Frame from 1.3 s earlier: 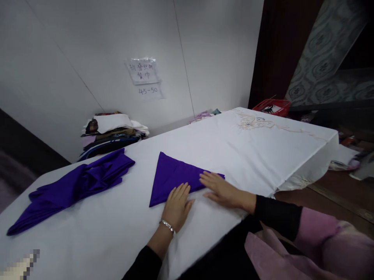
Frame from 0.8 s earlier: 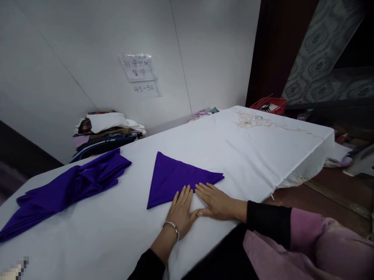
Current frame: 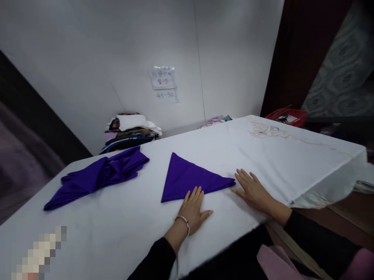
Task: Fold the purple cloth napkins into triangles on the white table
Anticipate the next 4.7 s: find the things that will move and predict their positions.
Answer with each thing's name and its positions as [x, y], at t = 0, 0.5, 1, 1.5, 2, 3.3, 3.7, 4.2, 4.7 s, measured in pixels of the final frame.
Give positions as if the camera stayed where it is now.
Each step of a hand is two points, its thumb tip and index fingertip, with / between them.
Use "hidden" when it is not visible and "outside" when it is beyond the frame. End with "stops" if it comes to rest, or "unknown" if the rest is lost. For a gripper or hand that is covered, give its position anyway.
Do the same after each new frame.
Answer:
left hand: [211, 211]/[204, 192] [213, 213]/[205, 191] [195, 214]/[187, 195] [177, 200]/[170, 190] [186, 190]/[180, 181] stops
right hand: [231, 192]/[231, 176] [205, 205]/[199, 187] [206, 206]/[198, 190] [206, 206]/[198, 190] [199, 195]/[194, 183] unknown

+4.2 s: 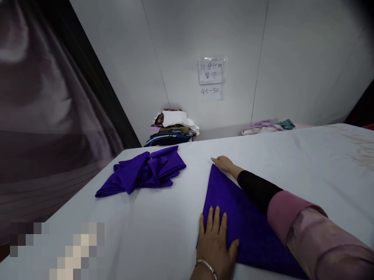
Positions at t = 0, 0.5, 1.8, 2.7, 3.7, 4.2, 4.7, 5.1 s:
purple triangular folded napkin: [241, 224] [241, 224] [246, 233] [246, 233] [246, 233] [250, 223] [247, 221] [246, 227]
right hand: [212, 161]/[215, 165] [213, 165]/[214, 162] [205, 201]/[205, 182] [235, 208]/[233, 187] outside/[333, 240] [328, 276]/[305, 258] outside/[310, 267] outside/[312, 269]

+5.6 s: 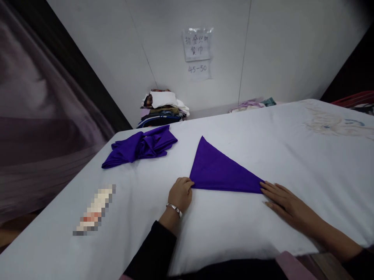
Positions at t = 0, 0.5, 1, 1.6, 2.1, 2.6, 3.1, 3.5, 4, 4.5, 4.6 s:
left hand: [188, 187]/[195, 184] [223, 199]/[221, 181] unknown
right hand: [267, 205]/[258, 189] [267, 206]/[258, 190] [256, 198]/[246, 178] [228, 202]/[220, 182] [228, 201]/[220, 181] [228, 203]/[221, 181] [228, 197]/[221, 181] stops

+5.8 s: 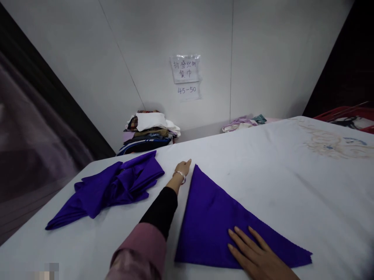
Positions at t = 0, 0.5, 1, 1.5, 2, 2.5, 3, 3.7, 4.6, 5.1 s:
left hand: [192, 161]/[190, 166] [208, 184]/[200, 171] [212, 186]/[206, 174] [224, 253]/[219, 214] outside/[223, 233] outside/[224, 236] outside/[224, 236] unknown
right hand: [241, 270]/[227, 248] outside/[227, 248] outside/[228, 246] outside/[227, 249] outside/[229, 247] outside/[217, 231] [238, 218]/[233, 195] [339, 267]/[318, 231] [316, 270]/[297, 263] [315, 268]/[310, 274]

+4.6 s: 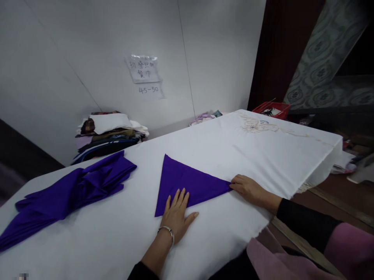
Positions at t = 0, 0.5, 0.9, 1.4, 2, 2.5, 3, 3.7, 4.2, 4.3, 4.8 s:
left hand: [196, 212]/[189, 192] [197, 214]/[190, 194] [197, 215]/[190, 194] [198, 215]/[191, 194] [182, 213]/[170, 197] [180, 206]/[169, 193] [180, 207]/[169, 193] [181, 209]/[171, 196] [181, 211]/[171, 196] [180, 210]/[171, 196] [181, 208]/[170, 195]
right hand: [234, 187]/[229, 190] [232, 185]/[233, 191] [234, 189]/[235, 194] [193, 218]/[182, 200] [192, 214]/[183, 197] [192, 215]/[184, 197] [159, 202]/[156, 188] [160, 164]/[162, 157] [156, 186]/[152, 174] [159, 193]/[152, 182] [158, 168]/[160, 158]

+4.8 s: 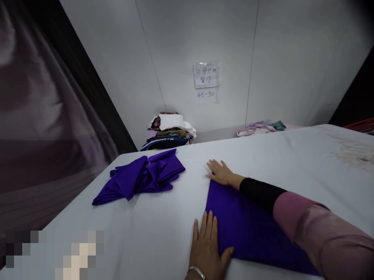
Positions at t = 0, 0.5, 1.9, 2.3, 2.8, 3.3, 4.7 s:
left hand: [232, 248]/[216, 218] [232, 246]/[216, 217] [231, 243]/[215, 215] [231, 246]/[216, 217] [231, 246]/[216, 216] [229, 242]/[216, 215] [230, 240]/[217, 214]
right hand: [207, 177]/[209, 165] [217, 181]/[216, 170] [206, 210]/[202, 189] [206, 177]/[208, 167] [208, 194]/[208, 177] [227, 205]/[225, 185] outside/[297, 250]

